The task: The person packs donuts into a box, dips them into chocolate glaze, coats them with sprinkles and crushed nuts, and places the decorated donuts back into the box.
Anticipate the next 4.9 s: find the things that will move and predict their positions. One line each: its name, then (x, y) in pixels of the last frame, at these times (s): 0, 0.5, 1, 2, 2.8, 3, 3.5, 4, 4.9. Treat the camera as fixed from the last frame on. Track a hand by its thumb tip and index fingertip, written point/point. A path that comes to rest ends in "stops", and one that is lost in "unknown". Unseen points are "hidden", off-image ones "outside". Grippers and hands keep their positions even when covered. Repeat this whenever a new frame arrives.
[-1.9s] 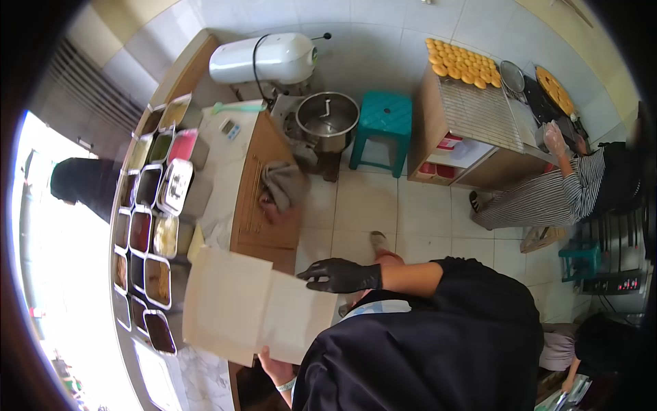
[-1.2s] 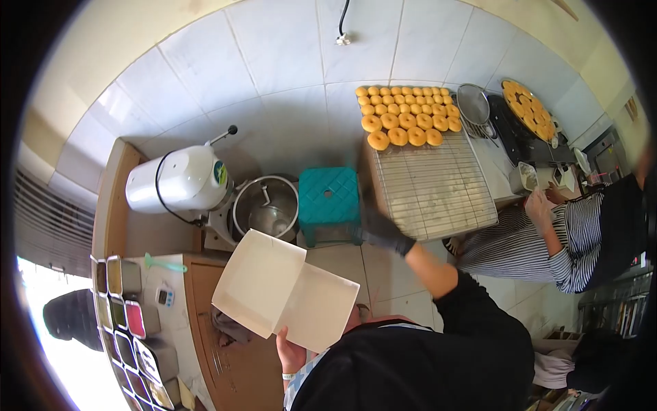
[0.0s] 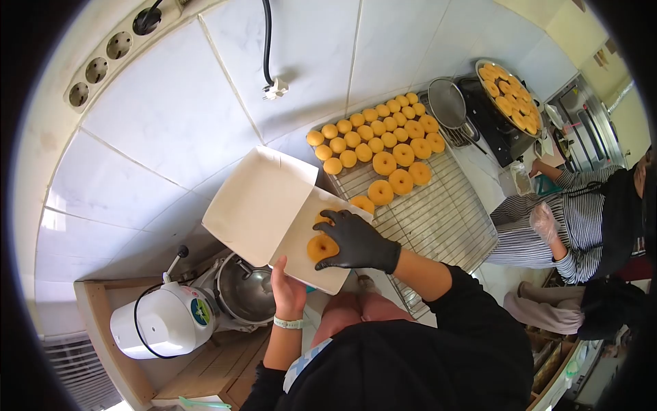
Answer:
white cardboard donut box: (287, 221) (273, 272) outside outside outside outside outside stops
ring donut: (384, 163) (383, 160) outside outside outside outside outside outside outside
ring donut: (323, 248) (320, 286) outside outside outside outside outside stops
ring donut: (324, 221) (318, 253) (327, 410) outside outside outside outside outside hidden
left hand: (282, 258)/(287, 242) (279, 314)/(281, 293) outside outside outside outside outside outside outside
right hand: (323, 260)/(321, 223) (378, 168)/(384, 153) outside outside outside outside outside unknown

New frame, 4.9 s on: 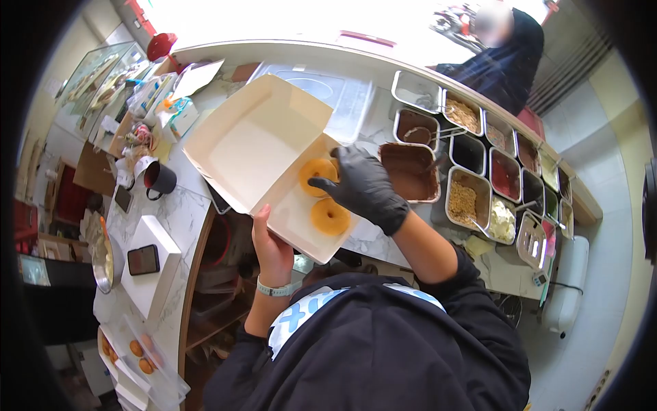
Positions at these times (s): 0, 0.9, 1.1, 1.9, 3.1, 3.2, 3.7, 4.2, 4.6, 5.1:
white cardboard donut box: (285, 170) (218, 188) (213, 188) (219, 185) (209, 177) (211, 173) (268, 136) (288, 126) (385, 123) (490, 144)
ring donut: (318, 177) (566, 213) (569, 221) (403, 173) (423, 159) (428, 164) (565, 190) (514, 194) (542, 191) (558, 190)
ring donut: (331, 215) (259, 212) (255, 210) (264, 212) (249, 201) (249, 197) (301, 171) (322, 169) (404, 174) (498, 202)
ring donut: hidden (261, 174) (257, 173) (268, 173) (253, 165) (256, 162) (313, 131) (331, 122) (415, 126) (511, 174)
left hand: (262, 208)/(273, 191) (200, 227)/(212, 208) (199, 224)/(212, 206) (203, 220)/(218, 201) (190, 208)/(206, 193) (192, 203)/(208, 187) (247, 174)/(259, 160) (282, 176)/(279, 160) (377, 154)/(368, 143) (473, 158)/(477, 154)
right hand: (316, 185)/(337, 163) (575, 219)/(568, 203) (578, 233)/(569, 220) (405, 182)/(399, 164) (413, 174)/(418, 164) (415, 180)/(420, 171) (570, 196)/(565, 185) (510, 199)/(511, 195) (550, 192)/(546, 184) (565, 198)/(559, 186)

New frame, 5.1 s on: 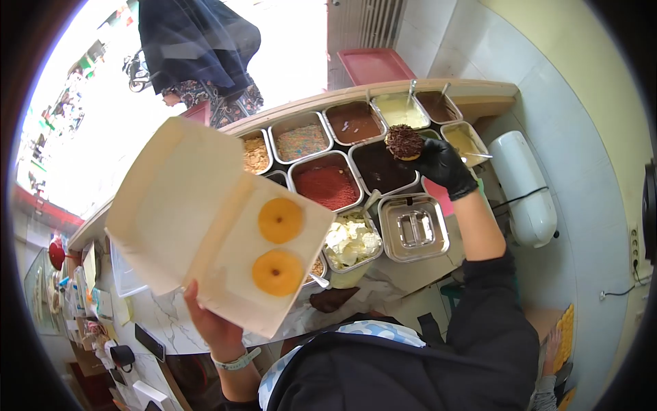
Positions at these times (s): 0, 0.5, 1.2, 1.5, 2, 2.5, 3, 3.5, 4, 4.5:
white cardboard donut box: (219, 226) (237, 226) (231, 237) (232, 234) (234, 226) (229, 216) (239, 200) (254, 200) (259, 209) (246, 205)
ring donut: (404, 143) (262, 255) (243, 276) (241, 275) (248, 269) (234, 259) (239, 242) (252, 245) (263, 253) (245, 249)
ring donut: (278, 272) (303, 268) (283, 268) (287, 269) (293, 270) (289, 242) (295, 226) (310, 240) (323, 254) (303, 239)
ring donut: (280, 220) (294, 212) (288, 219) (293, 227) (297, 215) (285, 202) (293, 185) (312, 202) (309, 201) (305, 199)
left hand: (190, 283)/(208, 257) (227, 269)/(245, 240) (224, 281)/(235, 251) (222, 277)/(240, 251) (222, 264)/(239, 242) (204, 258)/(218, 237) (213, 237)/(228, 217) (227, 234)/(249, 215) (233, 239)/(258, 223) (215, 241)/(237, 221)
right hand: (425, 143)/(404, 137) (279, 263)/(261, 252) (261, 271)/(248, 253) (254, 294)/(251, 288) (285, 279)/(279, 276) (380, 156)/(379, 156) (377, 179)/(379, 176) (347, 155)/(339, 152) (252, 237)/(251, 243) (383, 180)/(379, 177)

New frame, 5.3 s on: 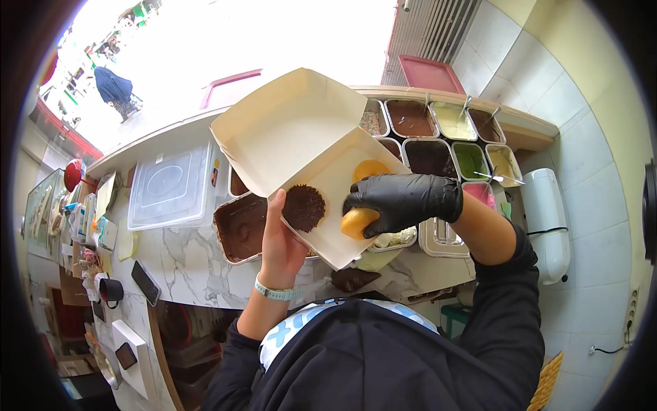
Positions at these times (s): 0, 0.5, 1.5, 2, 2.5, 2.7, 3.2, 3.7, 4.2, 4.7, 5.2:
white cardboard donut box: (313, 164) (308, 159) (290, 154) (278, 149) (287, 147) (290, 148) (297, 149) (304, 147) (326, 149) (327, 158) (314, 159)
ring donut: (304, 208) (298, 206) (282, 201) (270, 194) (280, 189) (282, 190) (284, 190) (292, 189) (313, 190) (325, 203) (313, 208)
ring donut: (360, 222) (411, 129) (453, 110) (411, 113) (407, 103) (410, 101) (439, 132) (415, 166) (451, 148) (352, 175) (339, 177)
ring donut: (372, 175) (367, 172) (353, 184) (340, 173) (349, 171) (350, 171) (352, 176) (361, 179) (378, 183) (393, 193) (386, 195)
left hand: (280, 191)/(298, 180) (275, 192)/(295, 178) (256, 190)/(275, 175) (243, 188)/(260, 172) (254, 184)/(273, 169) (256, 184)/(275, 169) (254, 184)/(272, 169) (263, 178)/(281, 165) (292, 177)/(311, 167) (306, 189)/(325, 176) (292, 197)/(313, 181)
right hand: (370, 235)/(352, 213) (416, 125)/(388, 117) (467, 114)/(453, 101) (409, 122)/(405, 106) (405, 113)/(408, 98) (408, 114)/(411, 95) (449, 135)/(439, 136) (416, 172)/(417, 170) (472, 146)/(456, 143) (360, 159)/(352, 153) (390, 195)/(381, 175)

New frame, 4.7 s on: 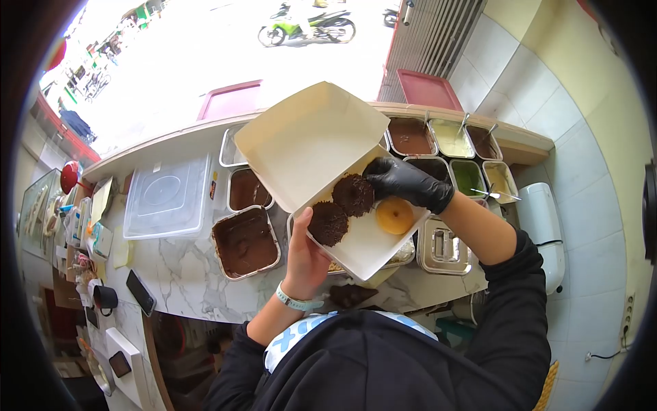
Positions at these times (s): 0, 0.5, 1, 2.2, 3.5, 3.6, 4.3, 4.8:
white cardboard donut box: (331, 179) (318, 179) (314, 178) (296, 167) (319, 168) (321, 169) (319, 179) (322, 183)
ring donut: (327, 223) (315, 228) (309, 223) (294, 211) (310, 209) (313, 210) (323, 223) (325, 234)
ring donut: (353, 194) (343, 198) (335, 190) (317, 178) (337, 181) (339, 182) (342, 193) (340, 204)
ring donut: (394, 215) (386, 215) (432, 144) (418, 126) (441, 173) (442, 172) (376, 173) (365, 183)
left hand: (309, 210)/(328, 196) (295, 217)/(315, 202) (286, 212)/(306, 196) (267, 203)/(283, 188) (285, 199)/(301, 186) (288, 200)/(305, 188) (308, 216)/(316, 202) (309, 227)/(320, 209)
right hand: (362, 179)/(354, 172) (390, 216)/(382, 195) (440, 144)/(420, 134) (417, 134)/(424, 119) (459, 174)/(446, 170) (459, 173)/(445, 168) (390, 173)/(370, 165) (376, 190)/(362, 182)

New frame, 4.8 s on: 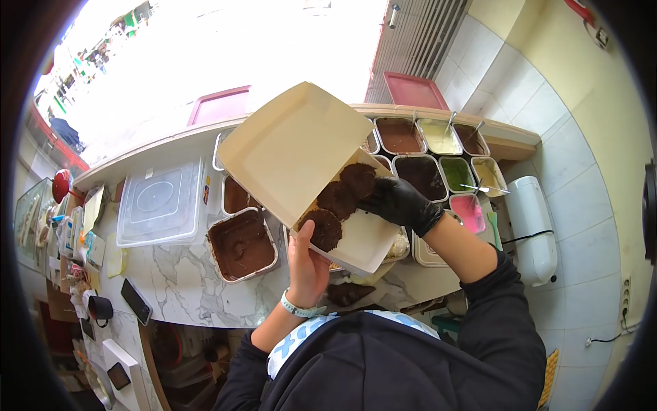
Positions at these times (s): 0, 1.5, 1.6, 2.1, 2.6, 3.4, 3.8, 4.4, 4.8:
white cardboard donut box: (318, 181) (323, 179) (326, 180) (335, 186) (337, 185) (333, 179) (306, 169) (315, 176) (341, 184)
ring donut: (322, 230) (316, 220) (318, 221) (323, 222) (326, 220) (322, 220) (296, 211) (305, 216) (328, 219)
ring donut: (337, 200) (338, 194) (339, 195) (346, 199) (350, 198) (346, 194) (318, 182) (328, 189) (353, 199)
ring donut: (358, 181) (359, 174) (361, 176) (370, 184) (373, 192) (368, 176) (341, 160) (350, 171) (375, 193)
left hand: (307, 223)/(316, 207) (295, 205)/(314, 195) (298, 205)/(316, 196) (303, 202)/(321, 195) (307, 200)/(324, 193) (302, 204)/(323, 194) (273, 199)/(289, 184) (283, 200)/(302, 188) (307, 198)/(328, 192)
right hand: (370, 187)/(355, 180) (412, 178)/(410, 175) (416, 159)/(411, 155) (374, 177)/(370, 175) (361, 187)/(348, 187) (404, 131)/(397, 140) (412, 181)/(410, 180) (417, 172)/(417, 172) (351, 190)/(352, 186)

